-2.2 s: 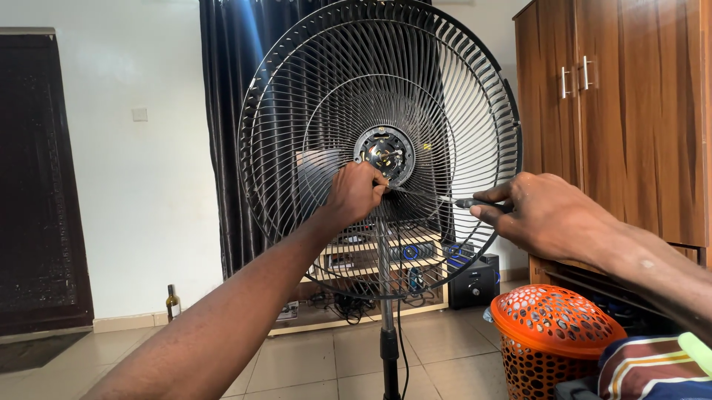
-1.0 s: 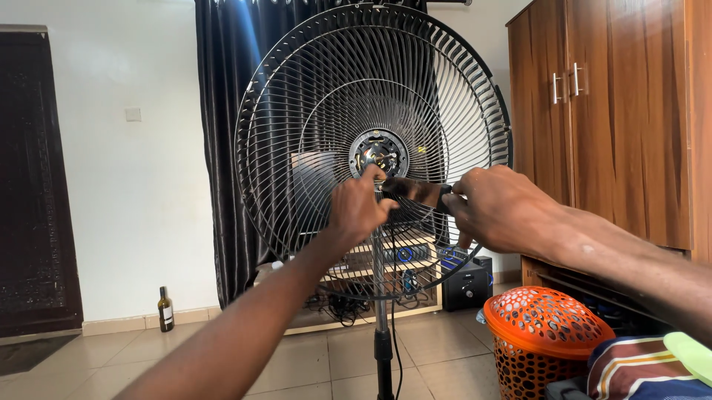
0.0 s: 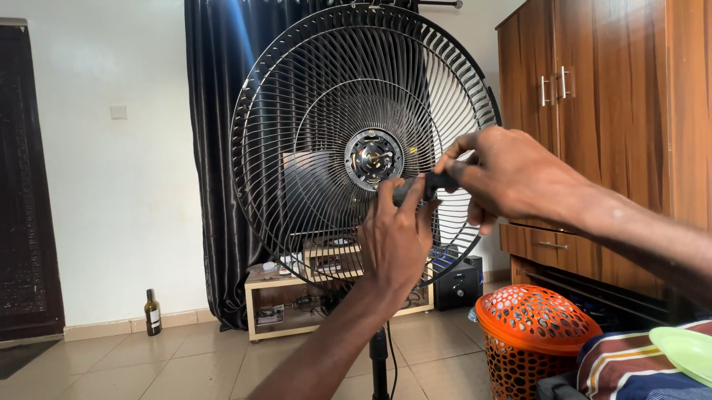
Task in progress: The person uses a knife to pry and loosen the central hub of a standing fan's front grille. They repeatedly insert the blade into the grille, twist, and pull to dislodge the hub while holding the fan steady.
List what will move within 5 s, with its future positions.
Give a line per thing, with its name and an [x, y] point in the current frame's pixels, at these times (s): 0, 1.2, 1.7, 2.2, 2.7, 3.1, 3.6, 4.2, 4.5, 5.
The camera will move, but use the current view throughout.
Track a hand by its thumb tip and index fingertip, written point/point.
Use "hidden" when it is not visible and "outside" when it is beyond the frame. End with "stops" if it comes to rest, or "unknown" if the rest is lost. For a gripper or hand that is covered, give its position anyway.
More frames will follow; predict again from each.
black-handled kitchen knife: [427, 186] [439, 174] [441, 168] [449, 175] [442, 184] [440, 190] [442, 182] [453, 184] [454, 189] [426, 188]
left hand: [431, 208]/[419, 181] [442, 199]/[430, 160] [427, 193]/[428, 152] [433, 199]/[436, 155] [444, 214]/[425, 146] [428, 200]/[425, 143] [437, 195]/[428, 149] [436, 200]/[437, 152] [437, 218]/[446, 162] [397, 249]/[364, 234]
right hand: [450, 168]/[449, 169] [462, 174]/[449, 149] [459, 180]/[448, 129] [479, 208]/[495, 164] [459, 200]/[475, 184] [476, 213]/[466, 170] [447, 199]/[445, 151] [460, 195]/[465, 172] [462, 200]/[482, 189] [498, 189]/[483, 196]

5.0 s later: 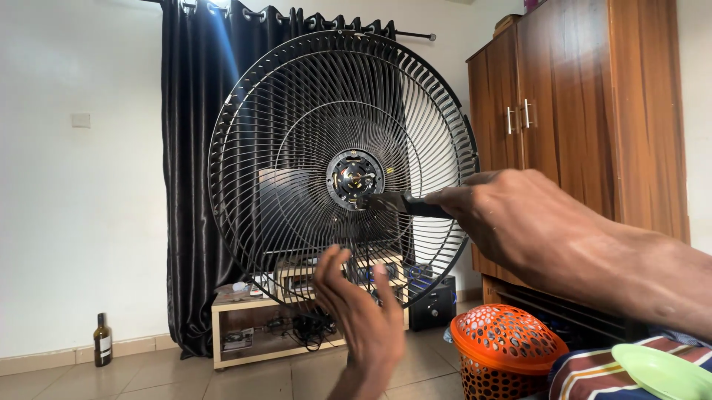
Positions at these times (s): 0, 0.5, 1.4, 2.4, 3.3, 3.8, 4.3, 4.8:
black-handled kitchen knife: [412, 206] [396, 207] [387, 204] [408, 192] [420, 201] [416, 196] [417, 199] [423, 202]
left hand: [383, 266]/[351, 250] [372, 238]/[345, 225] [343, 224]/[352, 217] [352, 225]/[350, 189] stops
right hand: [478, 208]/[465, 214] [429, 208]/[420, 188] [403, 230]/[446, 225] [422, 161]/[446, 196] [447, 203]/[471, 209] [434, 194]/[439, 192] [437, 206]/[451, 211] [441, 209]/[438, 200]

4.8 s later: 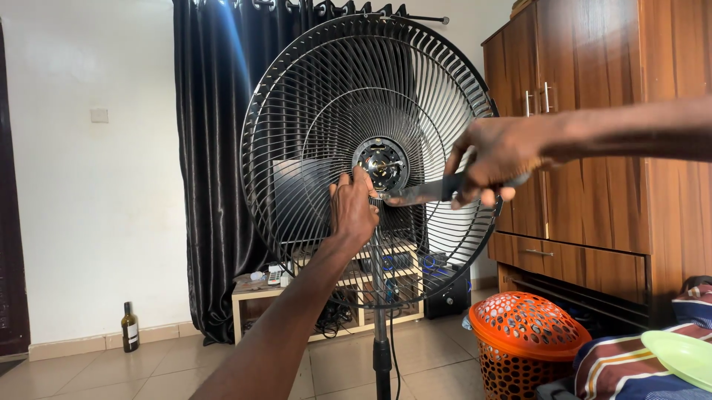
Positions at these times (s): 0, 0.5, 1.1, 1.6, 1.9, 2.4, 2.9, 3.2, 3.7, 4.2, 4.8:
black-handled kitchen knife: [445, 189] [444, 195] [449, 196] [443, 195] [442, 184] [433, 191] [428, 187] [422, 189] [433, 184] [438, 180] [434, 179]
left hand: [368, 209]/[362, 176] [369, 211]/[365, 186] [371, 212]/[365, 187] [370, 212]/[367, 189] [368, 213]/[366, 188] [374, 213]/[367, 191] [389, 196]/[400, 194] [390, 201]/[389, 183] [380, 219]/[369, 205] [377, 220]/[367, 203] [375, 219]/[369, 200]
right hand: [464, 196]/[460, 187] [452, 184]/[464, 217] [453, 194]/[451, 185] [469, 203]/[457, 195] [446, 186]/[452, 191] [442, 179]/[437, 190] [415, 175]/[422, 200] [444, 197]/[419, 188] [451, 177]/[439, 175] [466, 168]/[498, 172] [453, 182]/[495, 183]

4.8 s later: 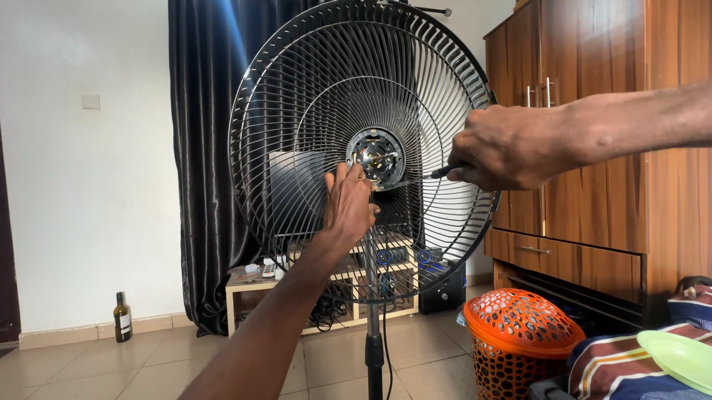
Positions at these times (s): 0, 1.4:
left hand: [374, 215]/[368, 195] [369, 205]/[364, 168]
right hand: [455, 179]/[499, 180] [452, 189]/[500, 211]

